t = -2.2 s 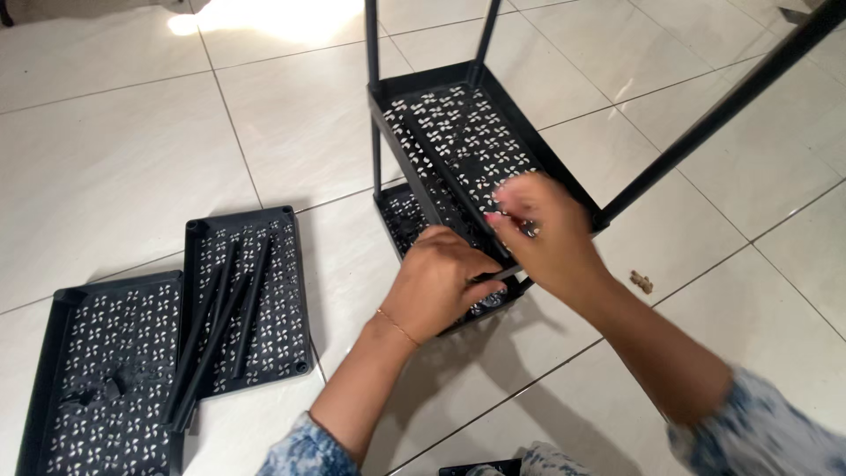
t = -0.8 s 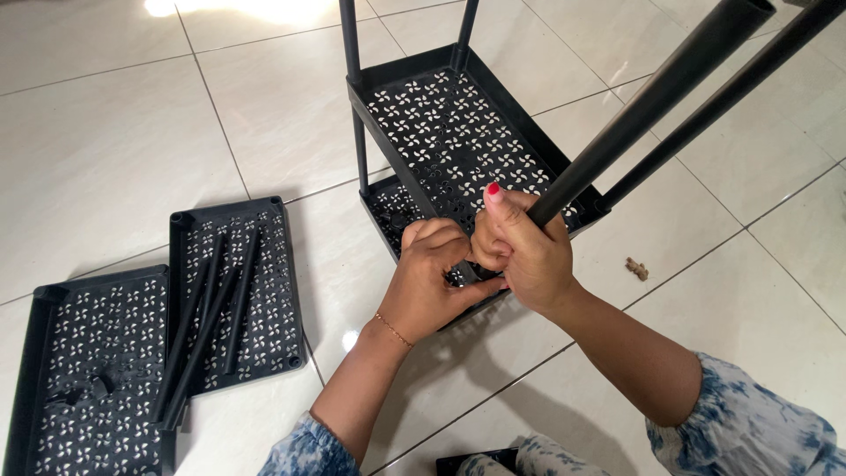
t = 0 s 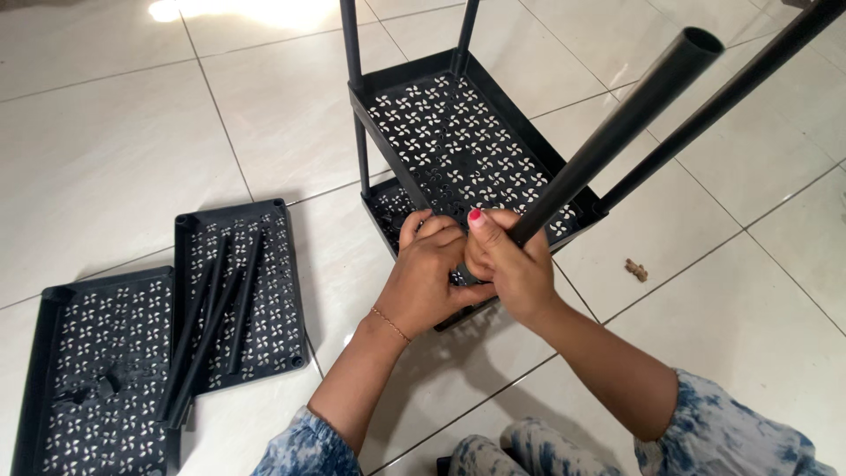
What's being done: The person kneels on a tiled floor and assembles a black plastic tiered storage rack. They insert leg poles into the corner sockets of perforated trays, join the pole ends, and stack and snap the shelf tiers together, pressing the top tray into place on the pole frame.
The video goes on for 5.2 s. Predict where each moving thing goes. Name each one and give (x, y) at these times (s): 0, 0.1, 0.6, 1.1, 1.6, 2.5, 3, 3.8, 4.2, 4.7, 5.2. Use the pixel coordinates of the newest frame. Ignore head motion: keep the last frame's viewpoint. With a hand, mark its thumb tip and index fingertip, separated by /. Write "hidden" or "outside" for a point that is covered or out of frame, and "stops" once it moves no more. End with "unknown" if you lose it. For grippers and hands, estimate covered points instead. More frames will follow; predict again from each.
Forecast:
black plastic tiered rack: (460, 159) (462, 161) (449, 166) (446, 183) (482, 228) stops
black leg pole: (601, 148) (602, 141) (679, 136) (701, 222) stops
bunch of black poles: (211, 320) (211, 320) (211, 320) (211, 320) (211, 320) (223, 298) (221, 309) (53, 356) (18, 366) (218, 278) (218, 278)
left hand: (492, 290)/(480, 264) (488, 289)/(471, 262) (511, 266)/(496, 234) (467, 207)/(480, 188) (383, 219)/(393, 210) (227, 313)/(202, 296) (265, 314)/(221, 301) (148, 342)/(104, 319) (147, 355)/(90, 319) (206, 354)/(204, 340) (202, 352)/(168, 347)
right hand: (480, 212)/(496, 252) (473, 220)/(487, 249) (528, 254)/(535, 240) (582, 227)/(606, 224) (407, 221)/(413, 211) (267, 303)/(266, 300) (264, 311)/(264, 299) (162, 337)/(154, 341) (177, 324)/(172, 319) (304, 281)/(319, 251) (309, 268)/(307, 275)

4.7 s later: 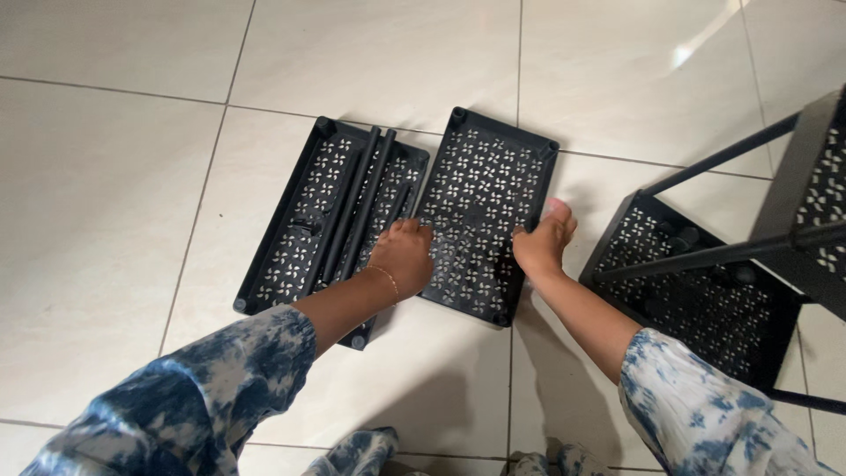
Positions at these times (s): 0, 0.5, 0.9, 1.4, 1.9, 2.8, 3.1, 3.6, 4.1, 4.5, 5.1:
black perforated tray: (481, 216) (485, 208) (493, 179) (543, 180) outside outside outside outside outside outside outside
left hand: (423, 257)/(423, 242) (419, 252)/(394, 232) (366, 211)/(329, 180) (307, 148)/(318, 90) outside outside outside outside outside outside outside
right hand: (519, 229)/(548, 207) (531, 219)/(526, 225) (516, 225)/(523, 225) (721, 155)/(698, 156) outside outside outside outside outside outside outside

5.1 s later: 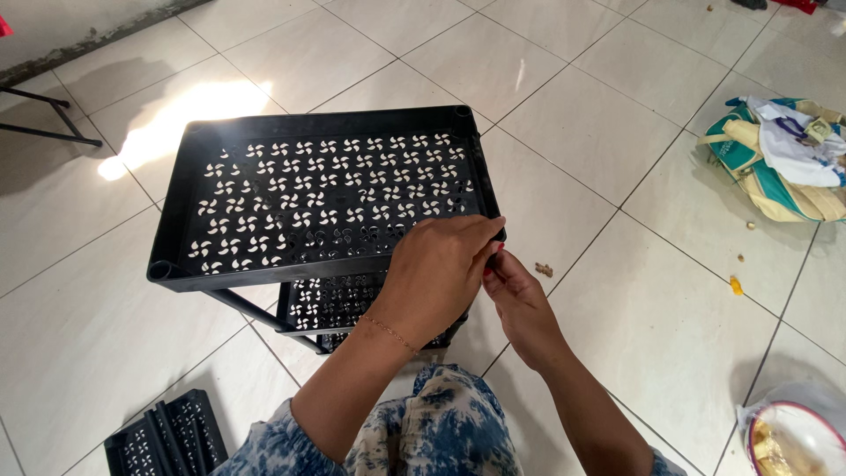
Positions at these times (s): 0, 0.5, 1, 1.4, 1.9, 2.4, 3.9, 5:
black plastic tiered rack: (333, 307) (333, 307) (333, 307) (333, 307) (333, 307) (392, 308) (331, 382) (319, 372)
black perforated tray: (330, 198) (333, 198) (333, 199) (331, 197) (336, 200) (320, 167) (285, 191) (299, 178)
left hand: (493, 243)/(499, 223) (491, 251)/(503, 227) (497, 262)/(495, 233) (497, 268)/(484, 237) (499, 271)/(488, 249) (405, 295)/(406, 262) (374, 297)/(390, 264) (370, 316)/(381, 271)
right hand: (486, 271)/(470, 249) (486, 270)/(469, 262) (494, 265)/(479, 248) (497, 209)/(474, 218) (518, 183)/(509, 172) (472, 198)/(469, 179) (397, 300)/(388, 286) (384, 302)/(376, 285)

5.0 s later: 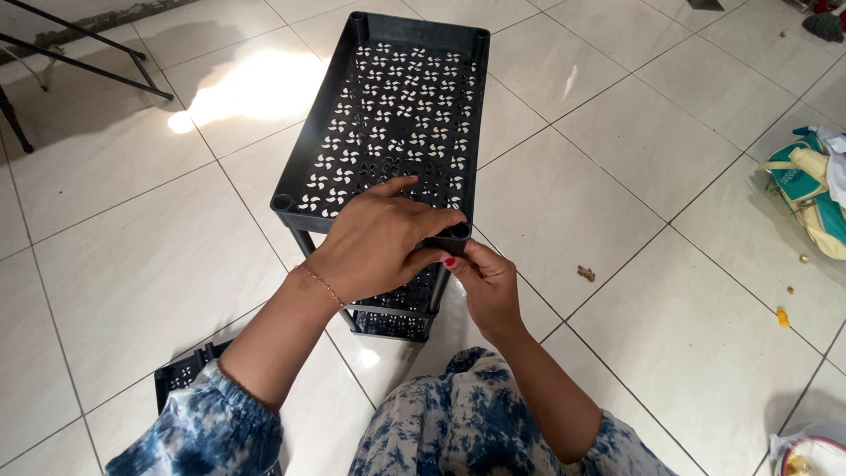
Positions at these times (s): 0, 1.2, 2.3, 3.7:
black plastic tiered rack: (393, 304) (361, 294) (408, 262) (359, 257)
black perforated tray: (393, 130) (387, 132) (375, 141) (356, 135)
left hand: (446, 258)/(460, 220) (458, 252)/(445, 241) (431, 198)/(392, 190) (501, 210)/(508, 178)
right hand: (447, 257)/(440, 242) (474, 197)/(448, 188) (498, 170)/(528, 132) (488, 229)/(479, 216)

